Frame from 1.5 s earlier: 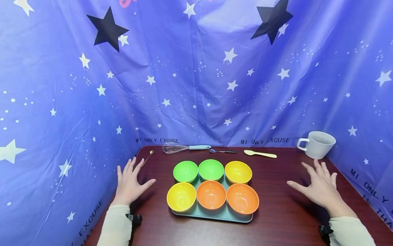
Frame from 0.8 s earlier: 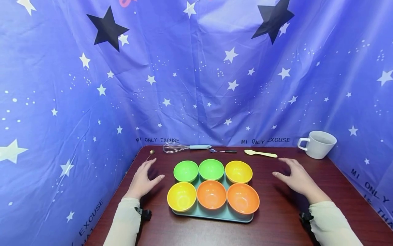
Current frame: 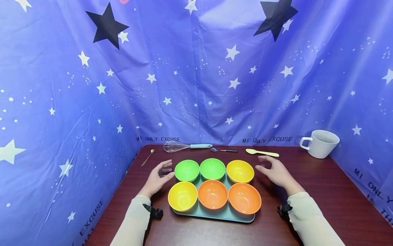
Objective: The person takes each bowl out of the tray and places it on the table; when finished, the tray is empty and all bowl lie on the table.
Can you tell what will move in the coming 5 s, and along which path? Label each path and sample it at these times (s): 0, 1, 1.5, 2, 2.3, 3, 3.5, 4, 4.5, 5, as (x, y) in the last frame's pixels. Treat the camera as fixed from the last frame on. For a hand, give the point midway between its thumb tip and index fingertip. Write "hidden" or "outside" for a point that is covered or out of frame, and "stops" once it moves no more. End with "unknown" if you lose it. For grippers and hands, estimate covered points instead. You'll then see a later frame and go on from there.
yellow bowl: (240, 172) (240, 172) (240, 172) (241, 170) (244, 168) (260, 169) (261, 173) (262, 174) (261, 175) (258, 174)
right hand: (261, 162) (252, 167) (252, 167) (254, 165) (257, 163) (274, 164) (275, 169) (275, 170) (274, 170) (276, 167)

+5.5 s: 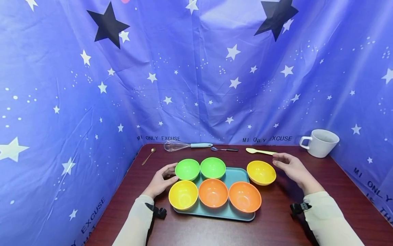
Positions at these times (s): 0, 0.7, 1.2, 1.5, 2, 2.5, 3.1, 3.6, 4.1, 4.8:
green bowl: (212, 169) (212, 169) (212, 169) (212, 169) (212, 169) (212, 169) (213, 169) (213, 169) (216, 160) (224, 155)
right hand: (276, 159) (259, 149) (243, 149) (235, 150) (226, 155) (225, 163) (223, 165) (224, 165) (227, 157) (236, 152)

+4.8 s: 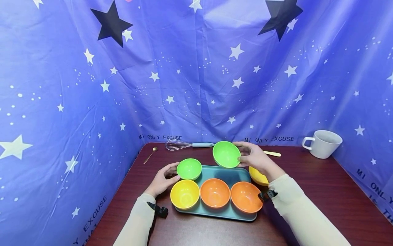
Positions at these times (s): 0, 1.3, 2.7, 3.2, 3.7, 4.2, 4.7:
green bowl: (227, 155) (267, 164) (298, 173) (296, 177) stops
right hand: (239, 152) (280, 163) (312, 175) (311, 178) (311, 179) stops

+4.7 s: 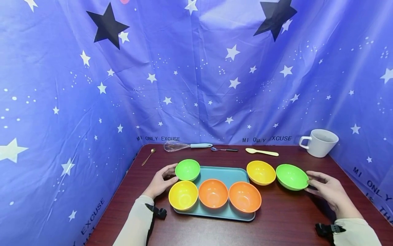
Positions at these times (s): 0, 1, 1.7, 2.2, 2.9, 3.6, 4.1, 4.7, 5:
left hand: (180, 172) (176, 173) (173, 182) (172, 189) (174, 194) stops
right hand: (310, 178) (299, 160) (272, 151) (251, 147) (233, 147) (220, 148) (209, 151) (200, 155) (199, 158)

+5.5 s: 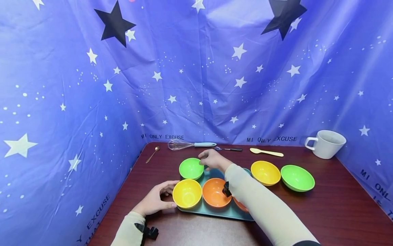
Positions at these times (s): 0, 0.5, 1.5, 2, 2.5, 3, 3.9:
green bowl: (191, 169) (192, 169) (194, 157) (210, 147) (234, 149) (262, 156) (312, 165)
right hand: (201, 161) (202, 163) (206, 152) (222, 143) (248, 144) (278, 153) (331, 168)

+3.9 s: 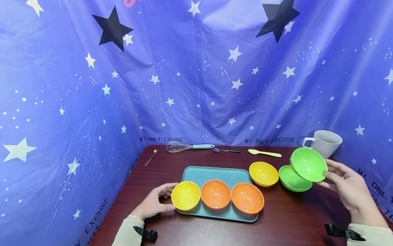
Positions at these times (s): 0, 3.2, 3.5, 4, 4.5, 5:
green bowl: (308, 165) (331, 186) stops

